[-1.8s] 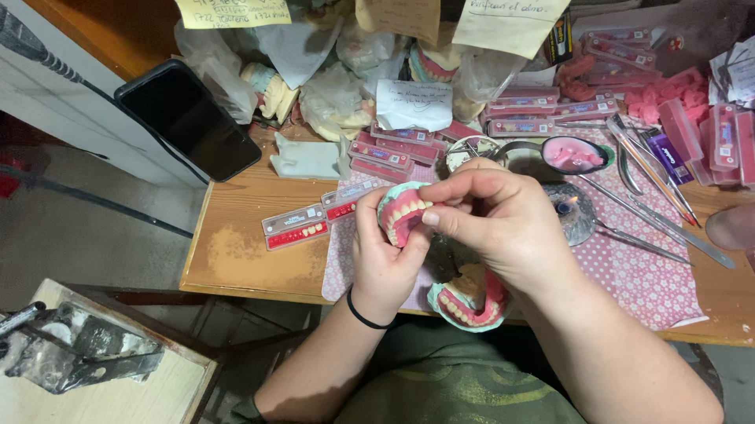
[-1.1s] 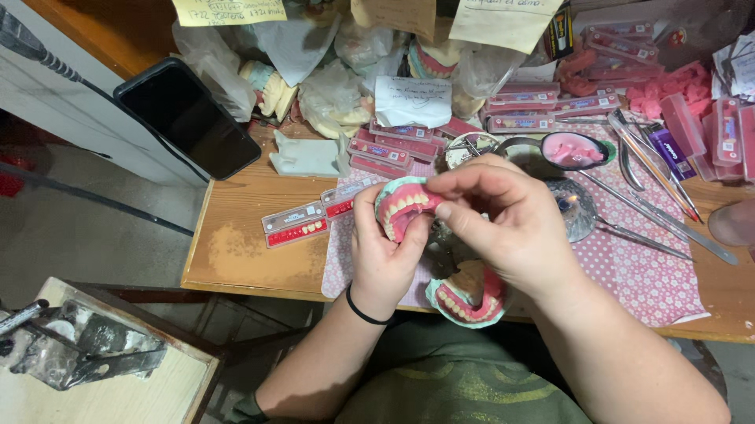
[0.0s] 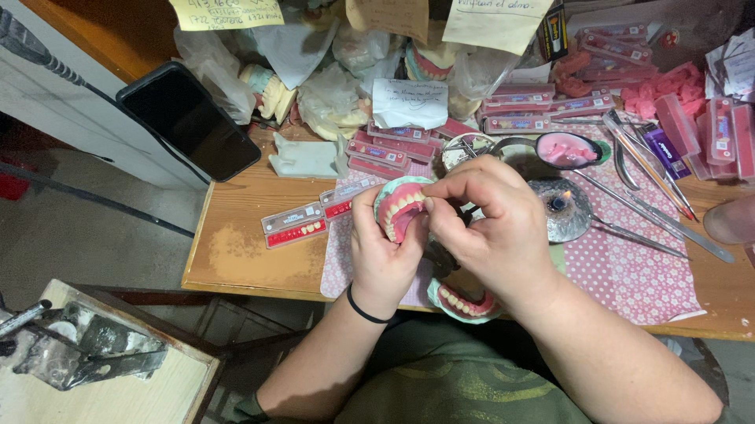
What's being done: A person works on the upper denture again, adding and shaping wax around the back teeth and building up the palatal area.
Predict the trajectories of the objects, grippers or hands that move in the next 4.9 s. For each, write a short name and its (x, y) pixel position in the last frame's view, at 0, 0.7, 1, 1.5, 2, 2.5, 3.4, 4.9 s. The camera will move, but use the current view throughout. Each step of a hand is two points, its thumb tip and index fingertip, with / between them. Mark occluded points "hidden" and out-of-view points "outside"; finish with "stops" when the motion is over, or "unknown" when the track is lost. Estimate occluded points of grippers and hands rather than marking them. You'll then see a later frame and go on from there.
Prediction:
wax dentures on plaster casts in a metal articulator: (432, 250) (434, 238) (445, 234) (454, 244) (455, 254) (456, 252) (447, 233) (457, 248)
slim metal wax carver: (638, 239) (638, 239) (638, 239) (638, 239) (638, 239) (638, 239) (638, 239) (559, 251)
left hand: (424, 216)/(386, 191) (416, 203)/(382, 170) (433, 206)/(413, 167) (444, 306)/(435, 189) (448, 337)/(453, 209) (445, 333)/(450, 205) (449, 219)/(424, 163) (472, 214)/(464, 176)
right hand: (432, 195)/(429, 196) (490, 339)/(497, 205) (475, 318)/(508, 201) (471, 308)/(497, 205) (470, 313)/(496, 214) (473, 306)/(492, 221) (512, 287)/(529, 241) (547, 248)/(546, 231)

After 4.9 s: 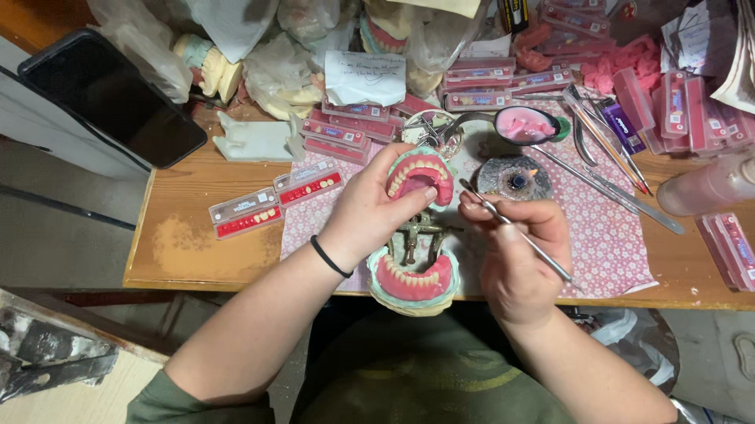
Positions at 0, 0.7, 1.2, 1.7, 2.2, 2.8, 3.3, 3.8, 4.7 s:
slim metal wax carver: (517, 231) (508, 236) (504, 237) (502, 239) (497, 241) (491, 246) (494, 250) (486, 243) (478, 245)
right hand: (503, 228)/(503, 210) (485, 217)/(509, 228) (479, 217)/(503, 230) (476, 216)/(497, 234) (471, 218)/(494, 238) (460, 222)/(481, 242) (463, 226)/(483, 239) (459, 223)/(479, 237) (448, 227)/(466, 236)

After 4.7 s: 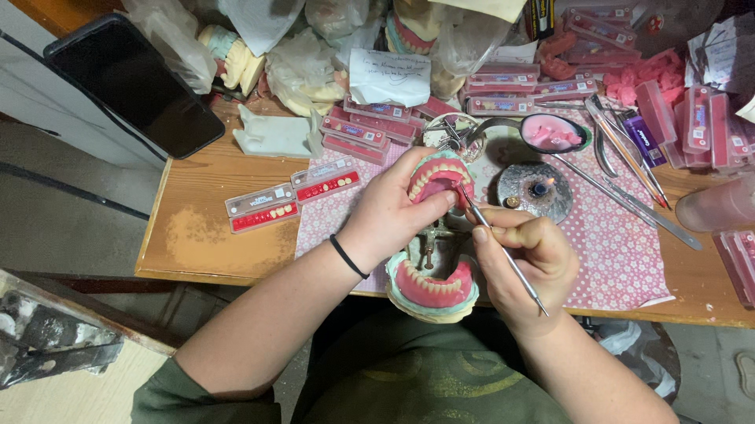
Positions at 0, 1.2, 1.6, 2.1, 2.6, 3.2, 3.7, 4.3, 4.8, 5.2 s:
wax dentures on plaster casts in a metal articulator: (436, 236) (436, 236) (435, 236) (436, 236) (436, 235) (436, 235) (437, 234) (420, 220) (376, 179) (387, 188)
slim metal wax carver: (504, 251) (505, 252) (518, 260) (508, 258) (509, 257) (510, 258) (551, 261) (570, 266) (470, 261) (521, 275)
left hand: (451, 201)/(441, 160) (451, 199)/(442, 158) (453, 200)/(443, 158) (456, 199)/(442, 156) (455, 199)/(443, 156) (449, 201)/(440, 155) (451, 200)/(438, 154) (418, 181)/(393, 132) (358, 134)/(332, 106) (378, 148)/(352, 114)
right hand: (474, 230)/(492, 241) (474, 229)/(492, 238) (487, 233)/(509, 249) (480, 230)/(498, 244) (482, 230)/(500, 246) (481, 232)/(499, 248) (514, 227)/(537, 231) (553, 248)/(527, 234) (439, 256)/(455, 249) (482, 251)/(495, 247)

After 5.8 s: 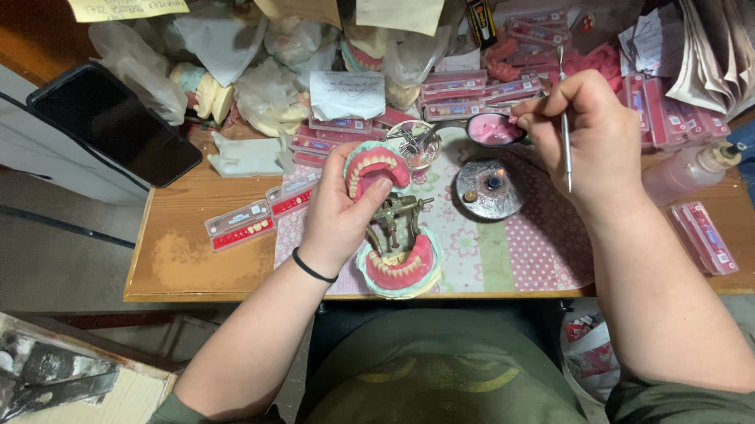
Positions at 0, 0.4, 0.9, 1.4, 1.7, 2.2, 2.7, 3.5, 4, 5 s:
wax dentures on plaster casts in a metal articulator: (390, 219) (393, 221) (396, 222) (398, 223) (398, 223) (401, 227) (400, 230) (410, 242) (415, 245) (411, 251)
slim metal wax carver: (565, 124) (609, 120) (555, 153) (567, 189) (573, 206) (568, 207) (575, 207) stops
left hand: (387, 182)/(367, 149) (390, 182)/(370, 152) (395, 188)/(372, 153) (402, 194)/(380, 159) (407, 204)/(388, 157) (407, 219)/(395, 152) (404, 219)/(393, 157) (396, 215)/(422, 187) (407, 334)/(423, 197) (423, 294)/(423, 213)
right hand: (527, 115)/(555, 111) (574, 108)/(601, 84) (537, 142)/(545, 135) (589, 183)/(579, 187) (572, 208)/(564, 199) (570, 213)/(576, 219) (440, 308)/(462, 244) (418, 291)/(445, 197) (420, 295)/(443, 205) (419, 290)/(447, 235)

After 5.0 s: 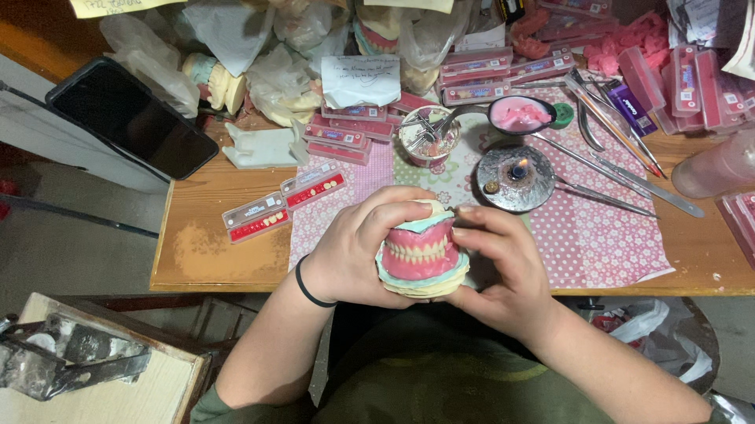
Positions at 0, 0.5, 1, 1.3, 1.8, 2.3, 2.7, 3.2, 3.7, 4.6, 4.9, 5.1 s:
wax dentures on plaster casts in a metal articulator: (421, 250) (421, 251) (421, 252) (421, 252) (421, 252) (420, 252) (422, 252) (424, 248) (425, 250) (429, 248) (433, 227) (431, 224)
slim metal wax carver: (605, 199) (605, 199) (605, 199) (605, 199) (605, 199) (605, 199) (605, 199) (605, 199) (605, 199) (640, 166) (635, 194) (629, 187)
left hand: (433, 295)/(432, 211) (435, 295)/(434, 211) (435, 296)/(436, 212) (433, 297)/(434, 213) (434, 298)/(435, 212) (433, 298)/(434, 212) (435, 298)/(436, 212) (429, 307)/(424, 203) (430, 290)/(421, 202) (426, 310)/(400, 202) (410, 269)/(402, 178) (398, 243)/(404, 183)
right hand: (430, 289)/(459, 233) (431, 288)/(456, 239) (430, 287)/(455, 240) (430, 285)/(453, 239) (433, 287)/(458, 242) (433, 288)/(455, 243) (432, 288)/(464, 239) (430, 295)/(480, 230) (431, 300)/(478, 227) (623, 201)/(618, 174) (636, 193)/(622, 179) (612, 180)/(597, 172)

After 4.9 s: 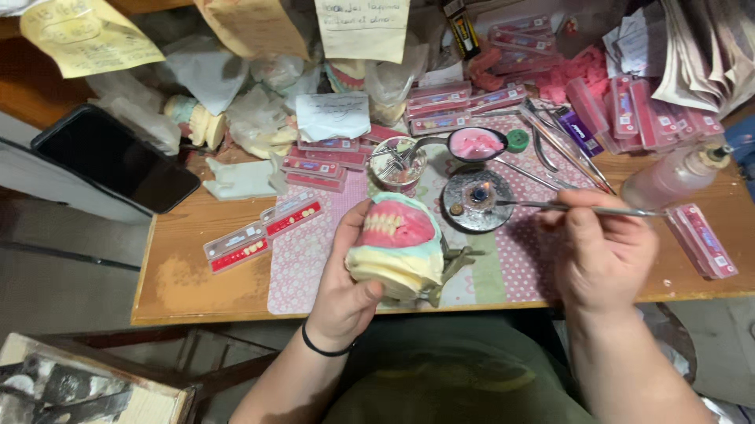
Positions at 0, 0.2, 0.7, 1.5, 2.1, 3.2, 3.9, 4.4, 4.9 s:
slim metal wax carver: (578, 208) (575, 202) (558, 170) (543, 168) (541, 195) (491, 220) (553, 164) (540, 165) (539, 191)
left hand: (377, 289)/(370, 203) (366, 264)/(374, 206) (358, 241)/(373, 205) (359, 245)/(372, 205) (357, 242)/(373, 208) (366, 242)/(378, 207) stops
right hand: (577, 208)/(567, 195) (560, 197)/(547, 190) (578, 163)/(561, 165) (571, 164)/(552, 164) (567, 192)/(550, 189) (525, 220)/(508, 215) (578, 155)/(555, 156) (567, 157)/(544, 158) (570, 184)/(550, 185)

